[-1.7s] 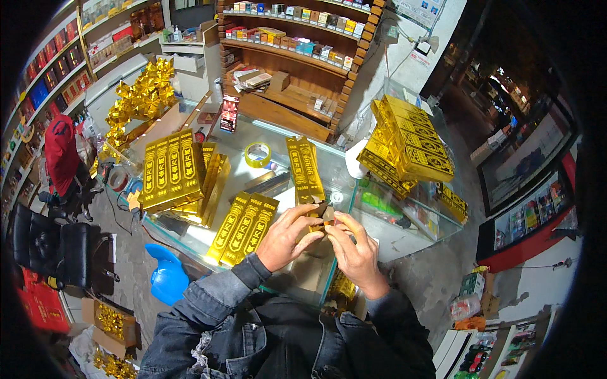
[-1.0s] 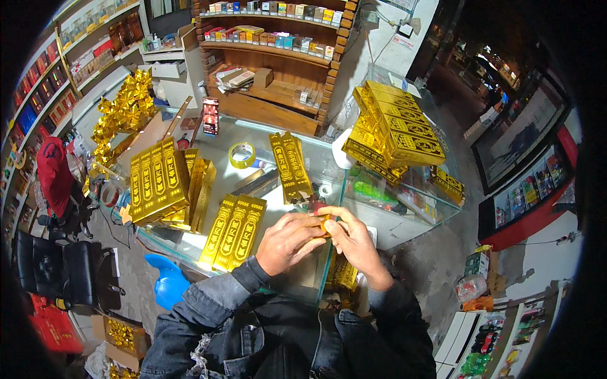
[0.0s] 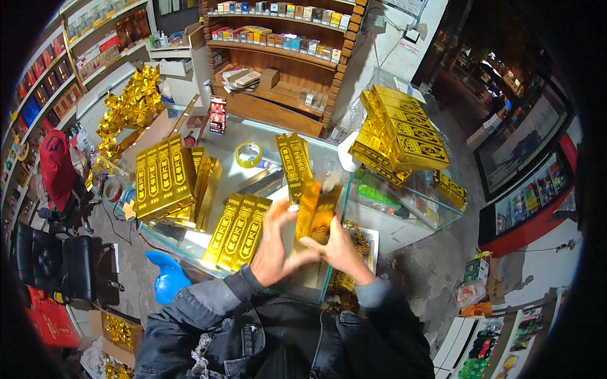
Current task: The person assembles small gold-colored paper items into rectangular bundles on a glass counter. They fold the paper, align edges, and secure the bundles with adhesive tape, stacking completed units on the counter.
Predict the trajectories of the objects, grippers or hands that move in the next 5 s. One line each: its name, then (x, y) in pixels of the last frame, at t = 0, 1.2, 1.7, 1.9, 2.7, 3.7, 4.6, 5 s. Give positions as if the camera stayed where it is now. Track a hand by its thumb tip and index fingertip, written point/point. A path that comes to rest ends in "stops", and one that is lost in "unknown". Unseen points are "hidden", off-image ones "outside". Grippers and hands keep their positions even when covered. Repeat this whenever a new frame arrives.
gold paper box: (316, 216) (314, 235) (313, 233) (293, 228) (252, 228) (254, 238) stops
gold paper box: (297, 165) (297, 165) (297, 165) (297, 165) (296, 166) (264, 194) (283, 250) (292, 262)
left hand: (316, 254)/(295, 210) (314, 251)/(307, 232) (308, 252)/(302, 221) (299, 246)/(284, 213) (281, 235)/(273, 214) (267, 207)/(274, 182) (266, 266)/(303, 245) (280, 271)/(306, 248)
right hand: (304, 240)/(318, 218) (318, 233)/(315, 222) (327, 225)/(322, 218) (338, 210)/(330, 207) (293, 194)/(312, 178) (273, 263)/(288, 227) (315, 202)/(313, 185) (319, 213)/(322, 204)

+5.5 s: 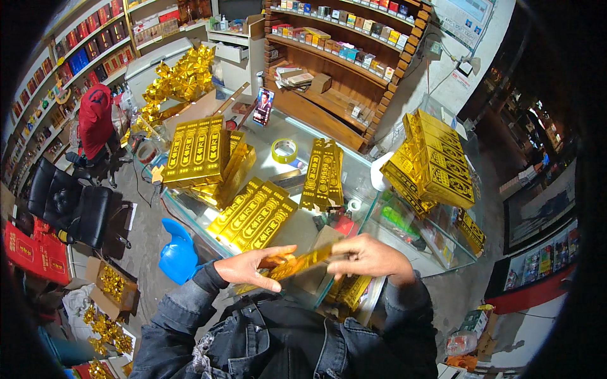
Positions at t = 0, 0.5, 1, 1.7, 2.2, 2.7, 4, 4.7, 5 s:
gold paper box: (296, 264) (315, 233) (347, 222) (318, 236) (314, 234) (315, 233) (314, 226) (320, 233) (326, 235)
left hand: (281, 292)/(296, 247) (319, 262)/(307, 215) (319, 265)/(311, 240) (318, 253)/(310, 221) (311, 254)/(320, 232) (315, 252)/(317, 238) (314, 244)/(292, 211) (317, 250)/(318, 231) (318, 253)/(321, 245)
right hand: (326, 271)/(324, 264) (318, 242)/(318, 218) (366, 202)/(362, 211) (334, 248)/(331, 241) (330, 250)/(334, 243) (331, 245)/(329, 231) (321, 243)/(328, 214) (325, 247)/(325, 233) (336, 234)/(335, 223)

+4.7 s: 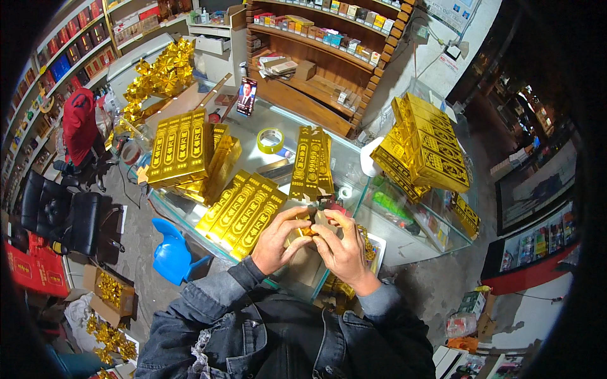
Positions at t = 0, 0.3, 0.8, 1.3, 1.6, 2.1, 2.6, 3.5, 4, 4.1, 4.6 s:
gold paper box: (311, 227) (318, 230) (318, 233) (291, 230) (283, 233) (282, 240) stops
gold paper box: (313, 163) (313, 163) (313, 163) (313, 163) (314, 163) (288, 217) (312, 226) (357, 223) (333, 237) (337, 239) (335, 241)
left hand: (310, 242)/(309, 223) (311, 245)/(314, 237) (313, 250)/(306, 220) (297, 237)/(289, 210) (296, 218)/(283, 199) (288, 222)/(303, 200) (319, 246)/(310, 213) (332, 260)/(322, 222) (331, 248)/(324, 215) (331, 250)/(335, 221) (329, 252)/(330, 235)
right hand: (318, 238)/(317, 224) (328, 224)/(327, 213) (323, 227)/(319, 217) (309, 195)/(304, 200) (326, 194)/(318, 196) (329, 229)/(325, 224) (301, 232)/(307, 209) (364, 207)/(364, 205) (348, 242)/(347, 236) (348, 244)/(346, 238) (340, 248)/(341, 236)

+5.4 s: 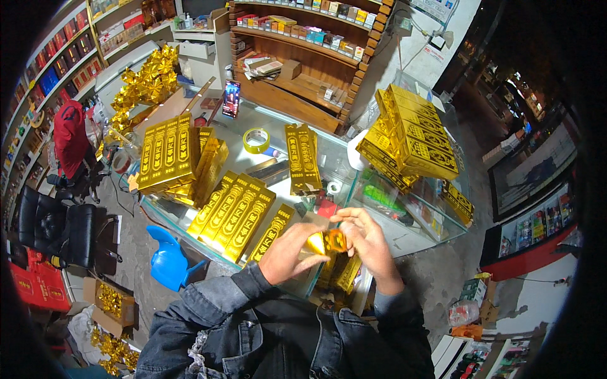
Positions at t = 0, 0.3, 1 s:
left hand: (327, 264)/(327, 231) (330, 297)/(359, 289) (321, 246)/(325, 226)
right hand: (345, 226)/(339, 218) (336, 237)/(326, 225) (336, 242)/(342, 225)

